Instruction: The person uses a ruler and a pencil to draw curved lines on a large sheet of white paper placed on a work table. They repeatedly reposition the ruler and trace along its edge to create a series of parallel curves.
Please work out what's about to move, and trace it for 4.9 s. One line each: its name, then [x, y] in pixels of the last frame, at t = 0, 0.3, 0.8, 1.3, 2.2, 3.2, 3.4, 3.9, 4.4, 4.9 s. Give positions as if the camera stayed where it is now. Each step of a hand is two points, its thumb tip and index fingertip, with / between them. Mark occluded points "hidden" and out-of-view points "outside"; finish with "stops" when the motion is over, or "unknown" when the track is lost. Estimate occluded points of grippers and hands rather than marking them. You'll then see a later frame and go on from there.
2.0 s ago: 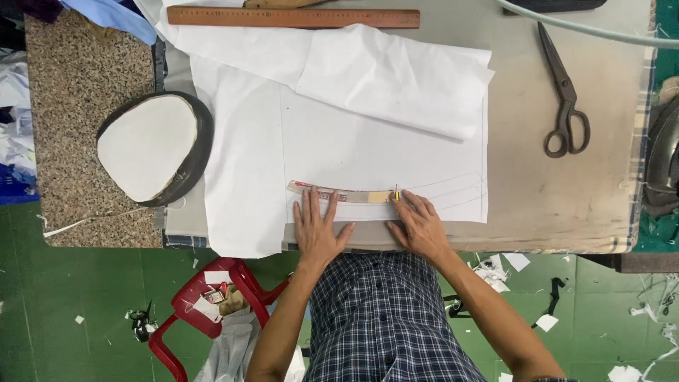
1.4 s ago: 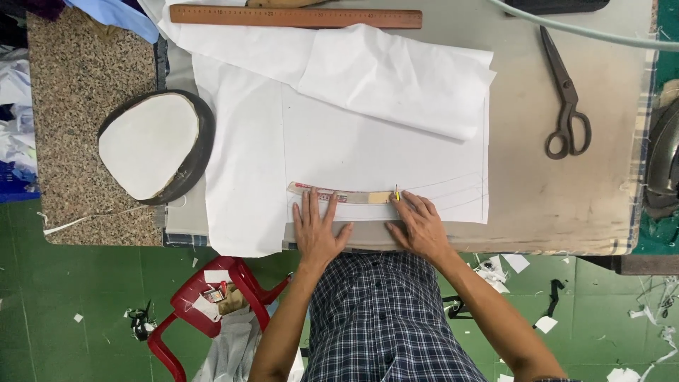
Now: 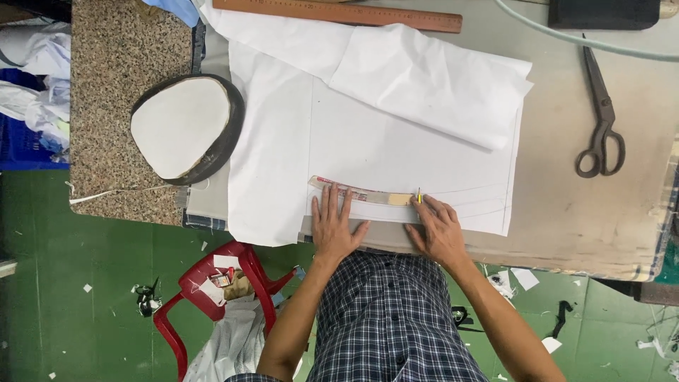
yellow pencil: [419, 196] [419, 196] [417, 198] [418, 197] [419, 197] [420, 195] [425, 184] [412, 185] [355, 181] [301, 176]
left hand: [370, 220]/[352, 189] [369, 219]/[358, 191] [369, 220]/[359, 192] [369, 220]/[360, 192] [368, 218]/[358, 191] [380, 195]/[341, 185] [381, 197]/[336, 184] [385, 199]/[335, 184] [383, 197]/[334, 182] [387, 197]/[342, 185]
right hand: [408, 224]/[413, 200] [407, 224]/[412, 200] [407, 225]/[412, 202] [408, 226]/[411, 202] [408, 224]/[413, 201] [413, 222]/[413, 200] [428, 204]/[421, 192] [411, 185]/[407, 184] [377, 189]/[380, 188] [306, 171]/[300, 172]

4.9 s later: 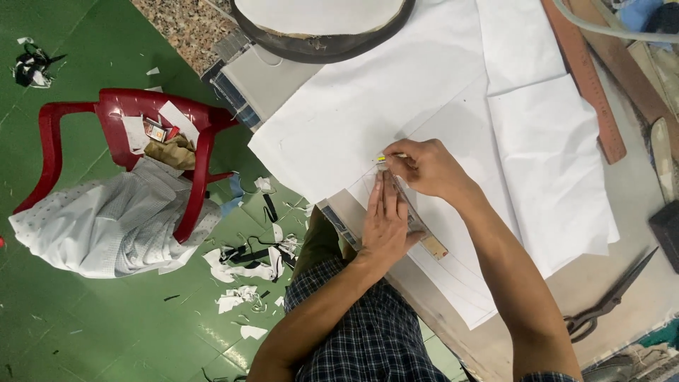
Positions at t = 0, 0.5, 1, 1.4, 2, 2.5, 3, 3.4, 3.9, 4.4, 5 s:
yellow pencil: [382, 159] [384, 162] [382, 164] [382, 164] [381, 163] [381, 163] [414, 172] [412, 202] [471, 234] [478, 217] [485, 229]
left hand: [423, 237]/[398, 193] [422, 237]/[399, 192] [422, 237]/[400, 190] [423, 237]/[399, 198] [423, 238]/[398, 189] [423, 238]/[397, 190] [422, 239]/[398, 202] [422, 240]/[396, 192] [421, 239]/[395, 191] [385, 199]/[389, 189] [397, 204]/[411, 229]
right hand: [392, 159]/[384, 154] [389, 162]/[388, 161] [386, 163]/[387, 163] [421, 173]/[429, 184] [403, 180]/[407, 188] [390, 162]/[388, 163] [421, 178]/[417, 176] [420, 215]/[409, 209] [452, 253]/[465, 239] [431, 240]/[474, 217] [426, 240]/[483, 228]

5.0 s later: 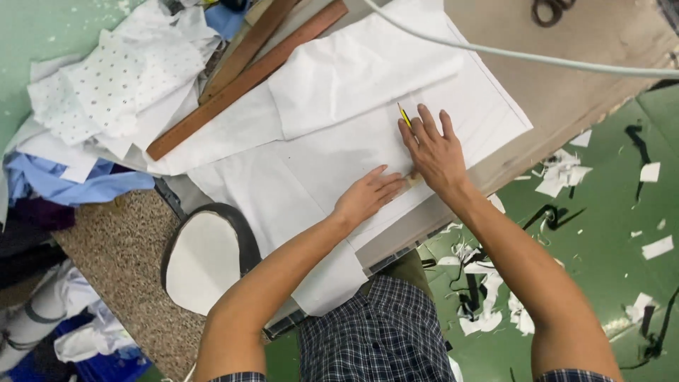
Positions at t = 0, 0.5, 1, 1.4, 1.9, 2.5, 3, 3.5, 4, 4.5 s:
yellow pencil: [405, 117] [406, 111] [411, 113] [379, 227] [401, 210] [428, 189] [448, 172] [470, 154] [465, 118] [464, 119]
left hand: [372, 205]/[398, 192] [372, 202]/[400, 190] [371, 202]/[400, 190] [374, 204]/[400, 190] [369, 204]/[398, 190] [366, 204]/[398, 189] [370, 203]/[398, 188] [350, 193]/[398, 191] [369, 202]/[396, 188] [393, 192]/[400, 189]
right hand: [416, 170]/[401, 124] [421, 170]/[403, 122] [423, 162]/[406, 119] [381, 240]/[379, 227] [345, 232]/[348, 234] [434, 200]/[429, 190] [346, 233]/[346, 233] [473, 160]/[473, 152] [420, 163]/[452, 124] [419, 164]/[452, 122]

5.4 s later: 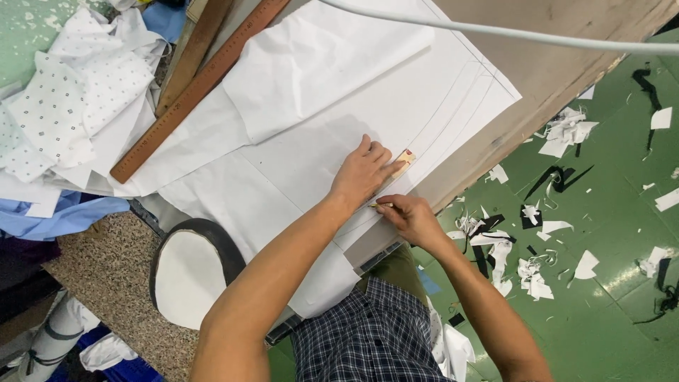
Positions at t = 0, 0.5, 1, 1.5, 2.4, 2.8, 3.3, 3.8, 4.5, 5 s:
curved cardboard ruler: [377, 190] [376, 190] [370, 187] [369, 194] [338, 226] [397, 131] [397, 129] [401, 136] stops
yellow pencil: [381, 205] [461, 127] [472, 87] [483, 48] [486, 39] [478, 26] outside [450, 52] [453, 46] [407, 239]
large white sheet: [323, 144] [323, 144] [323, 144] [323, 144] [323, 144] [323, 144] [290, 99] [310, 114] stops
left hand: [377, 179]/[401, 164] [369, 182]/[399, 164] [375, 185]/[399, 161] [410, 206]/[373, 193] [348, 224]/[347, 220] [438, 154]/[408, 148] [438, 135]/[396, 135] [319, 233]/[290, 231] [312, 251]/[289, 251] unknown
right hand: [379, 208]/[375, 201] [460, 128]/[460, 122] [467, 122]/[460, 104] [484, 88]/[475, 63] [482, 81]/[478, 54] [471, 65]/[469, 43] outside [443, 102]/[440, 69] [452, 95]/[443, 64] [453, 275]/[407, 257]

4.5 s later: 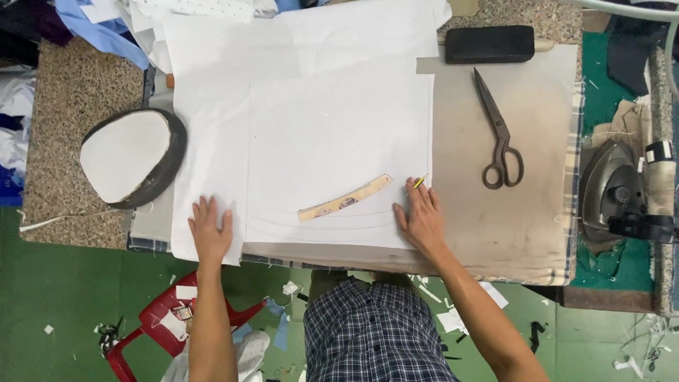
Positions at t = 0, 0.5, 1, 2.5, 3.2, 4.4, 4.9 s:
curved cardboard ruler: [346, 201] [346, 201] [346, 201] [376, 207] stops
yellow pencil: [419, 183] [285, 261] hidden [457, 169] [433, 194] [434, 192] [452, 176]
right hand: [395, 208]/[406, 186] [287, 307]/[274, 273] [264, 273]/[260, 241] [442, 193]/[446, 173] [431, 214]/[425, 202] [436, 209]/[428, 199] [454, 183]/[450, 178]

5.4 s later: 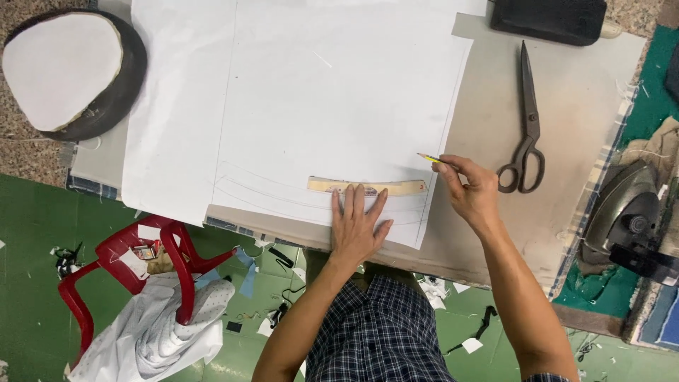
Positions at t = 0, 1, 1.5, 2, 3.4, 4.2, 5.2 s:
yellow pencil: [432, 159] [382, 156] [367, 167] [321, 172] [317, 174] [418, 171] hidden
left hand: [391, 220]/[386, 190] [392, 224]/[385, 191] [391, 223]/[384, 192] [391, 223]/[380, 198] [390, 222]/[383, 198] [400, 218]/[393, 193] [411, 217]/[413, 191]
right hand: [442, 164]/[442, 158] [392, 159]/[388, 153] [374, 170]/[369, 163] [329, 173]/[327, 172] [334, 175]/[325, 176] [432, 177]/[424, 178] [468, 183]/[465, 190]

